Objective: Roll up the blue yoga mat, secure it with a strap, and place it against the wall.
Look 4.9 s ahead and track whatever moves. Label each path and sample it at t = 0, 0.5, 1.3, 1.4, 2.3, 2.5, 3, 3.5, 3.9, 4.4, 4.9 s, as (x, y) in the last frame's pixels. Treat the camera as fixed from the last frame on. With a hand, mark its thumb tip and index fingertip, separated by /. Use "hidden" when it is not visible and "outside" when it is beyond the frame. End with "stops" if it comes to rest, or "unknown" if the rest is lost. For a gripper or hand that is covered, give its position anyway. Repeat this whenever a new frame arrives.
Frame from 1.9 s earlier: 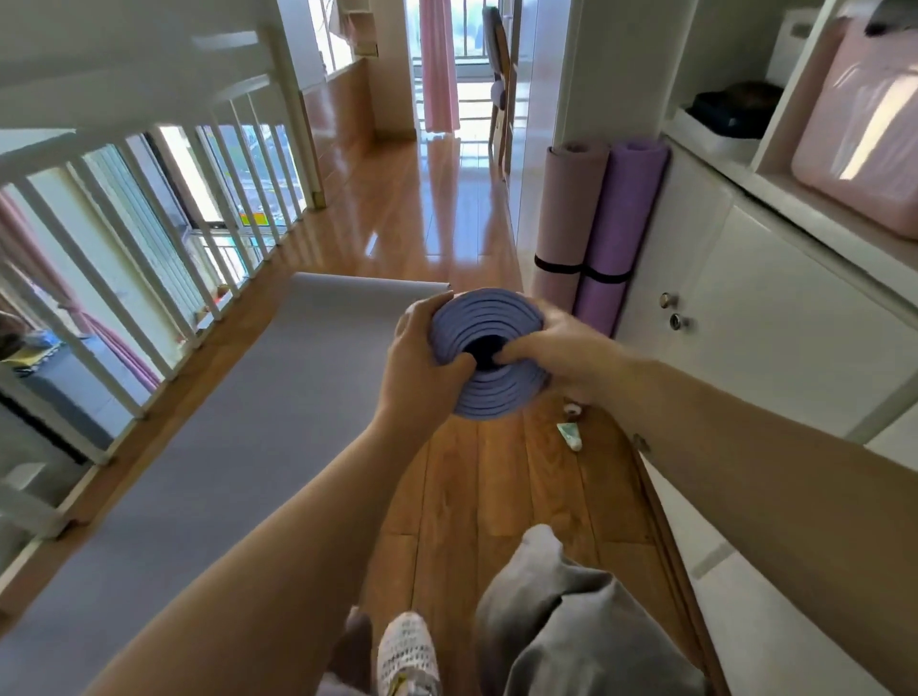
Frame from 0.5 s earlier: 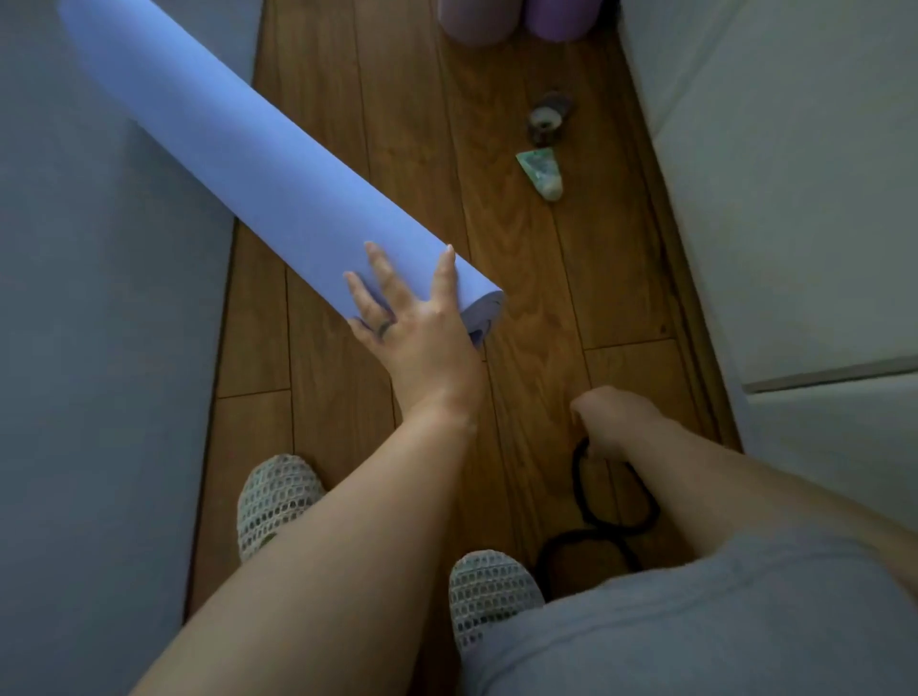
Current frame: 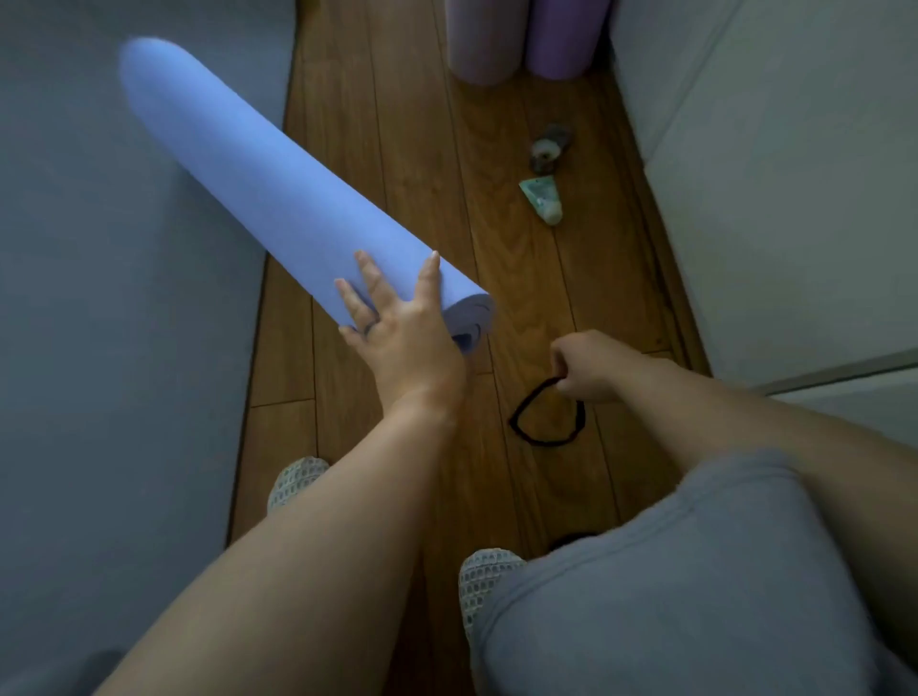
blue yoga mat: (304, 204) (109, 316) hidden hidden hidden hidden hidden hidden hidden hidden hidden
black elastic strap: (548, 412) (489, 241) hidden hidden hidden hidden hidden hidden hidden hidden hidden
left hand: (433, 332)/(424, 245) outside unknown

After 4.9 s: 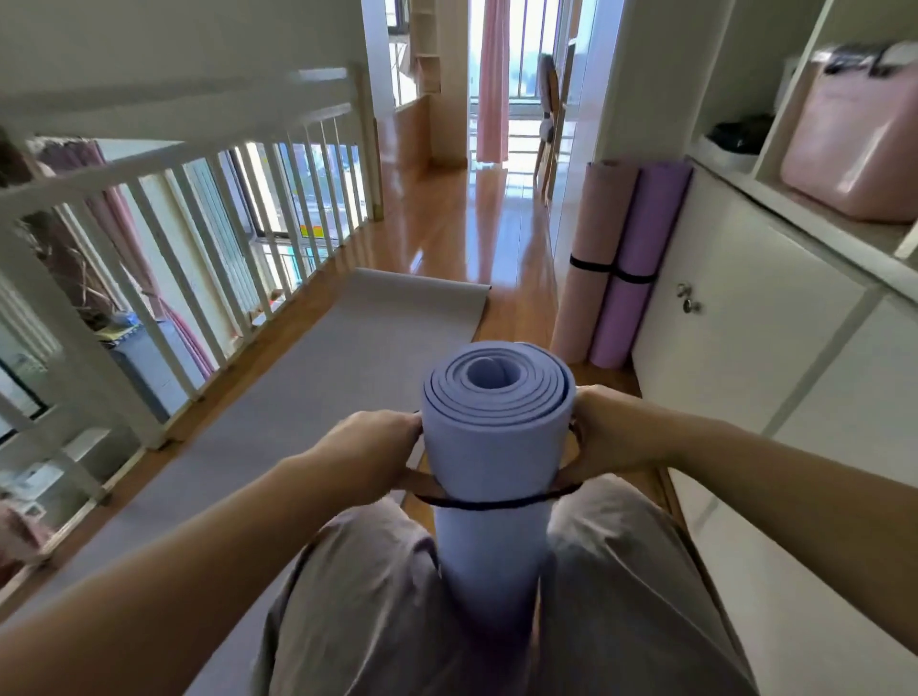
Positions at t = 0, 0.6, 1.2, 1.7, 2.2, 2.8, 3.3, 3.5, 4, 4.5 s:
blue yoga mat: (496, 481) (486, 347) (466, 349) (484, 334) (499, 338) (601, 257) (627, 244) (632, 258) (643, 264) (642, 239)
black elastic strap: (498, 501) (490, 355) (464, 423) (479, 418) (493, 396) (586, 316) (611, 290) (619, 302) (631, 312) (630, 284)
left hand: (451, 484)/(440, 429) (459, 342)/(453, 296) (447, 409)/(436, 378) (466, 410)/(458, 380) (500, 263)/(477, 282) (604, 229)/(576, 214) (628, 234)/(609, 221) (633, 254)/(615, 239) (644, 251)/(624, 241) (646, 214)/(626, 205)
right hand: (536, 480)/(518, 421) (516, 348)/(514, 313) (486, 408)/(483, 372) (533, 263)/(522, 247) (508, 307)/(508, 269) (607, 285)/(599, 241) (630, 277)/(625, 245) (636, 289)/(630, 260) (650, 288)/(643, 257) (654, 252)/(648, 222)

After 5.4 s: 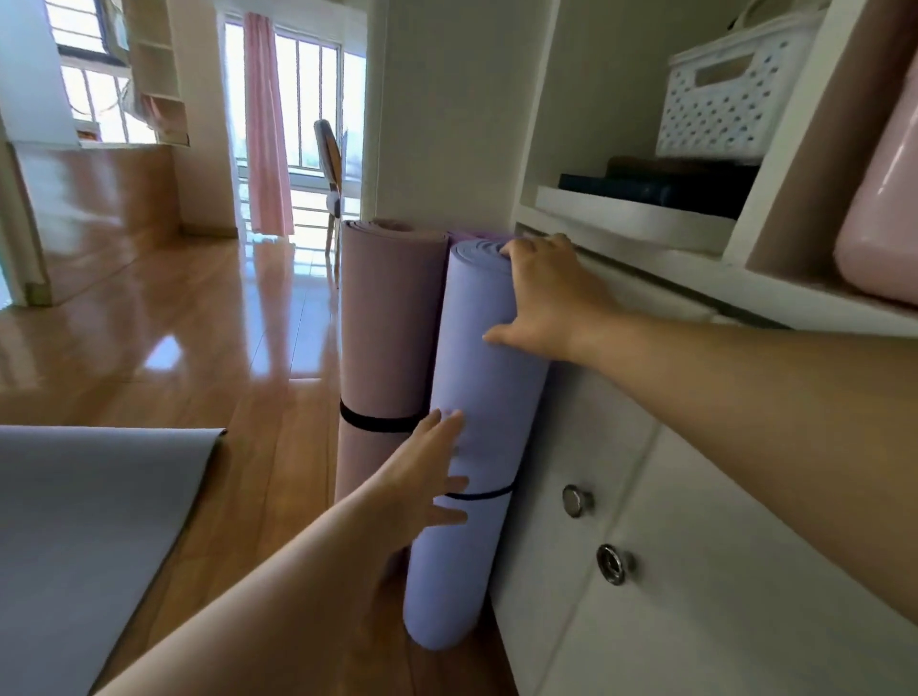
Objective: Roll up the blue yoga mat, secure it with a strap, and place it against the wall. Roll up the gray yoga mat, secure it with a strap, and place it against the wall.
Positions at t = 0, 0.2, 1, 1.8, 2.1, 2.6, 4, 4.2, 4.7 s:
blue yoga mat: (473, 438) (476, 450) (487, 454) hidden hidden hidden hidden hidden hidden
black elastic strap: (476, 494) (484, 483) (481, 486) (481, 470) stops
gray yoga mat: (79, 538) (79, 538) (79, 538) (79, 538) (79, 538) (79, 538) outside hidden hidden
left hand: (463, 414)/(446, 416) (470, 416)/(437, 401) (471, 437)/(447, 401) (248, 607)/(235, 533) unknown
right hand: (480, 335)/(505, 252) (494, 328)/(516, 253) (491, 330)/(484, 227) (338, 519)/(346, 509) unknown

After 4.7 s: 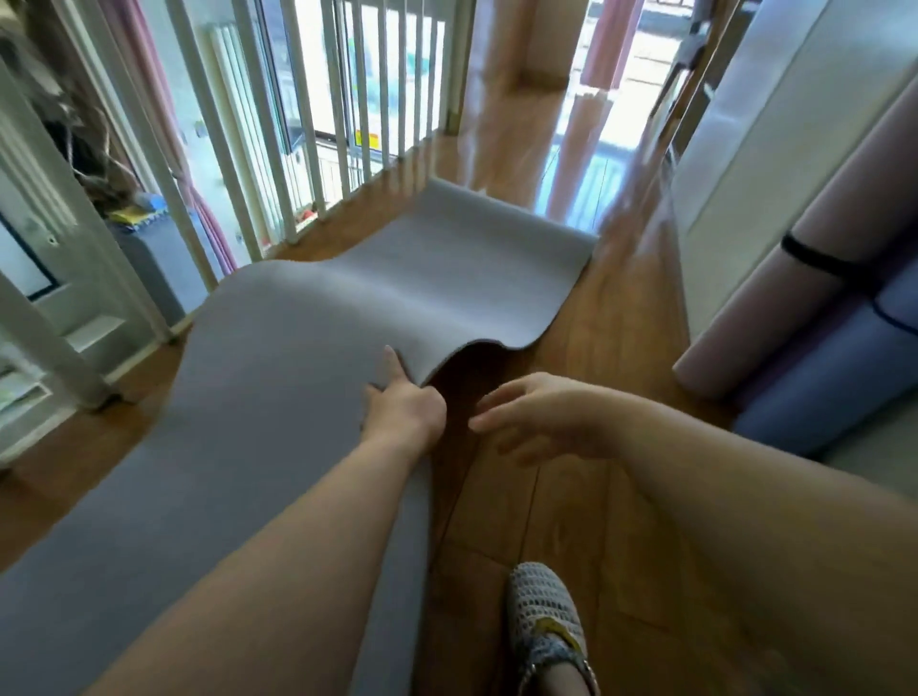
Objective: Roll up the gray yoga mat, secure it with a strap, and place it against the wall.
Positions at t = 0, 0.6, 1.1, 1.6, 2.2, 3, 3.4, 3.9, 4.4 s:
gray yoga mat: (294, 395) (532, 341) (652, 220) (554, 484) (603, 536) (508, 472) (500, 454) (461, 464) (459, 549)
left hand: (417, 390)/(382, 344) outside/(494, 28) unknown
right hand: (465, 429)/(472, 407) (866, 309)/(824, 319) unknown

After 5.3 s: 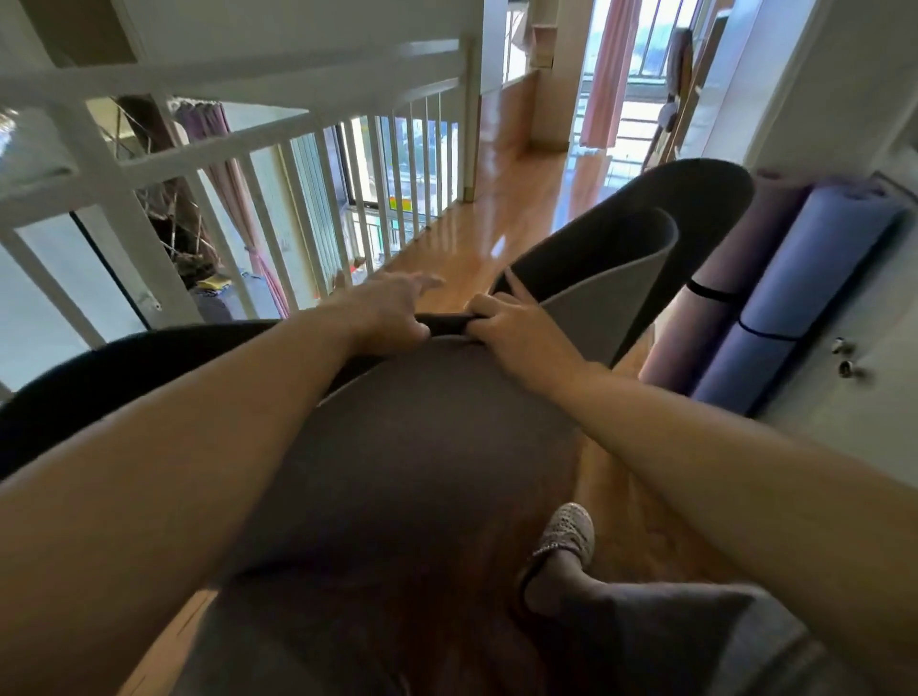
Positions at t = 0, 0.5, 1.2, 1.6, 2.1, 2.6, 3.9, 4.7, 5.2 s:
gray yoga mat: (430, 423) (423, 416) (512, 297) (493, 347) (472, 340) (474, 321) (446, 385) (472, 298) (491, 421)
left hand: (427, 327)/(443, 275) (362, 279)/(372, 281) (388, 255)/(397, 263) (468, 289)/(465, 265) (419, 294)/(442, 283) (408, 281)/(421, 260) (408, 244)/(406, 246) (302, 140)/(333, 152) (426, 359)/(392, 319)
right hand: (474, 333)/(468, 334) (534, 319)/(537, 315) (549, 113)/(551, 126) (480, 263)/(479, 270) (501, 239)/(480, 196) (532, 195)/(540, 190) (448, 263)/(450, 200) (513, 142)/(497, 107) (489, 353)/(463, 318)

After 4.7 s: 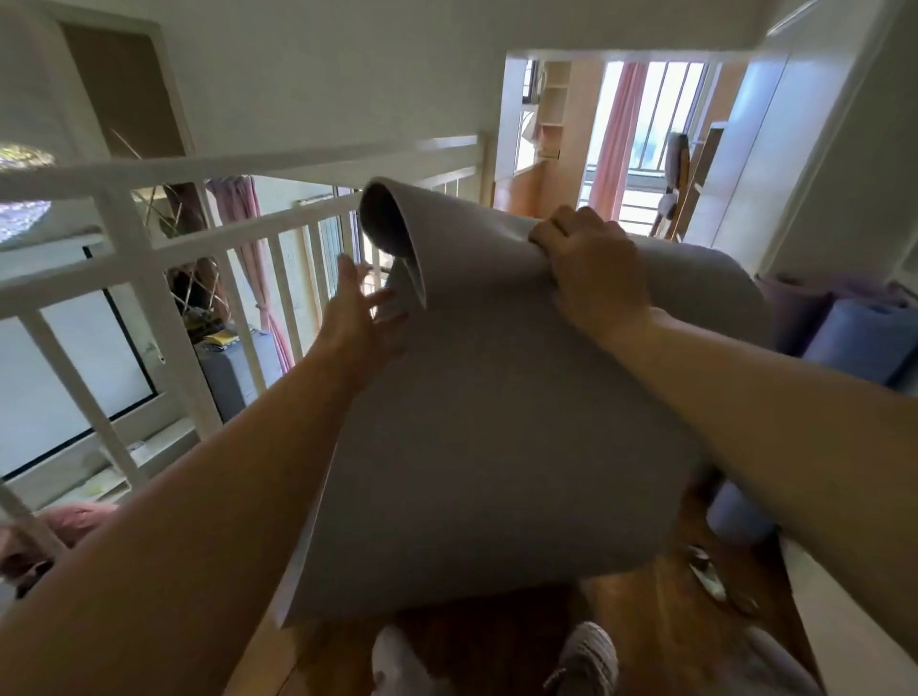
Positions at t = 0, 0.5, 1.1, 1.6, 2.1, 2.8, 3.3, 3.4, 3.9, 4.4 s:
gray yoga mat: (509, 416) (539, 578) (598, 603) (510, 623) (504, 630) outside (585, 652) (592, 658) outside outside
left hand: (349, 258)/(375, 263) (477, 521)/(428, 445) (402, 465)/(438, 414) (394, 616)/(433, 465) outside outside outside outside/(535, 673) outside outside
right hand: (557, 264)/(543, 232) (532, 487)/(506, 449) (615, 549)/(572, 408) (607, 620)/(610, 572) outside/(617, 681) outside outside outside/(679, 690) outside outside

